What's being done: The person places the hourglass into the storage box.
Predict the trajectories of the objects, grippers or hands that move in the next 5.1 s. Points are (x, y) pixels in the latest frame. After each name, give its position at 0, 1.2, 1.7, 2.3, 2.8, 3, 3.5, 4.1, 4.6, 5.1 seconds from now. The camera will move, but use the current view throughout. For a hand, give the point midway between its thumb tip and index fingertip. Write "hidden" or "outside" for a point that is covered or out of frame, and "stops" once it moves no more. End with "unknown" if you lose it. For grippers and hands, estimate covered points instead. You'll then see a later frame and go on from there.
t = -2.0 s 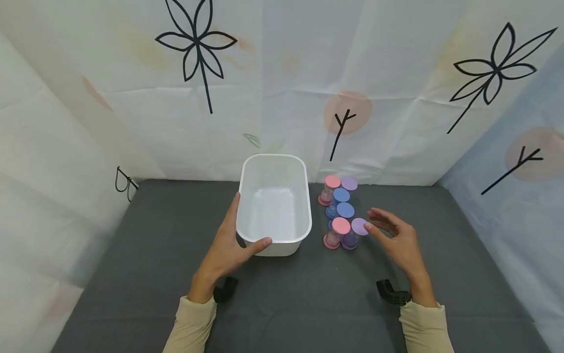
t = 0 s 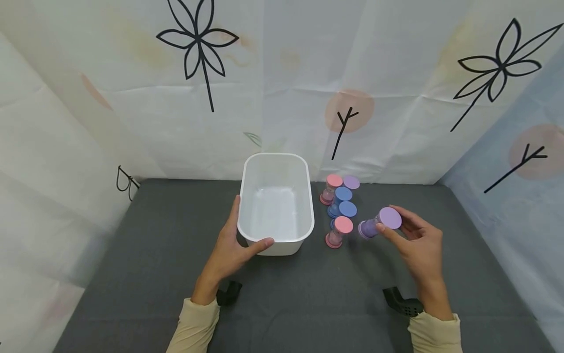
purple hourglass: (379, 224) (313, 170) (278, 154) (266, 163) (265, 177) (265, 179) (266, 183) stops
right hand: (385, 218) (314, 155) (276, 138) (256, 150) (254, 166) (255, 171) (259, 176) (260, 175) (259, 167) (267, 157)

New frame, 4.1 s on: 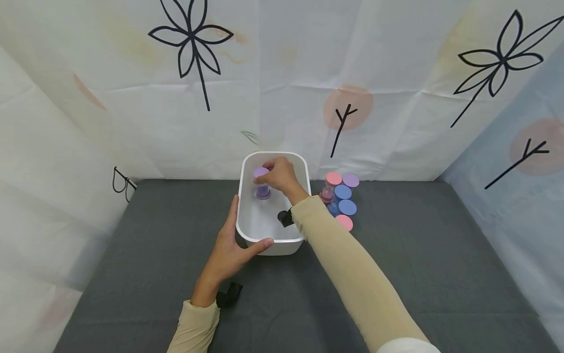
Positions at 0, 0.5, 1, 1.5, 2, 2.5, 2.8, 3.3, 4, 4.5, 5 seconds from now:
right hand: (258, 174) (256, 166) (264, 156) (289, 169) (329, 199) (353, 211) (356, 218) (350, 226) (334, 231) (330, 229) (334, 226)

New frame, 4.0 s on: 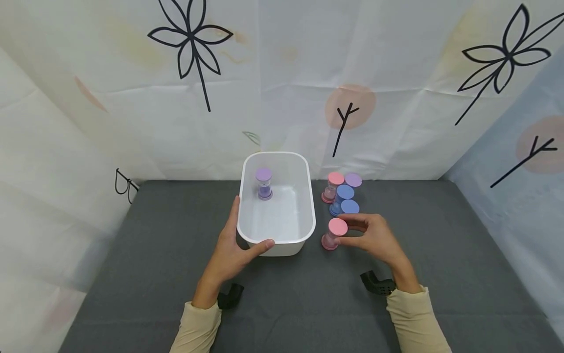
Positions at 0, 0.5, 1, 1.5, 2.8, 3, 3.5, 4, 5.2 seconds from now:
pink hourglass: (334, 234) (332, 233) (334, 232) (348, 219) (285, 158) (281, 161) (282, 167) (282, 178) (282, 184)
right hand: (336, 232) (332, 230) (336, 226) (354, 212) (284, 141) (278, 144) (276, 151) (275, 166) (278, 171)

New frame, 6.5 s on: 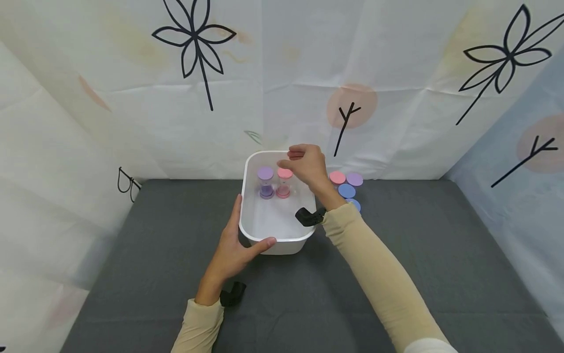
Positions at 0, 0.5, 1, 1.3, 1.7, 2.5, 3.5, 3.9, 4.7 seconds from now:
blue hourglass: (350, 211) (350, 211) (350, 211) (350, 211) (350, 211) (347, 213) (353, 209) (358, 206) (348, 193)
right hand: (282, 156) (296, 165) (335, 185) (352, 195) (360, 201) (349, 208) (357, 203) (362, 202) (352, 189)

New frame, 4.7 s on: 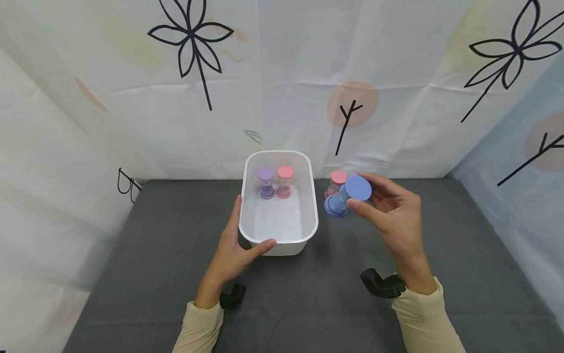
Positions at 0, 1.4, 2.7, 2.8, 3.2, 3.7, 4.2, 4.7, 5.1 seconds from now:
blue hourglass: (347, 197) (269, 176) (267, 198) stops
right hand: (354, 190) (262, 164) (259, 190) (259, 191) (261, 192) (261, 194) (261, 192) (260, 184) (272, 168)

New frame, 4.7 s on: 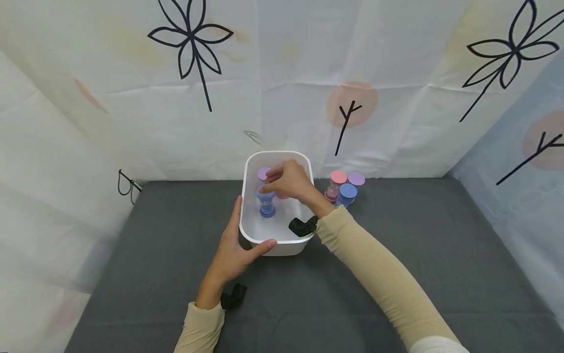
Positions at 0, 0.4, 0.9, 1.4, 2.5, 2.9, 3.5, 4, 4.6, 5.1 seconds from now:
right hand: (260, 185) (272, 168) (301, 166) (325, 179) (355, 188) (353, 193) (346, 193) stops

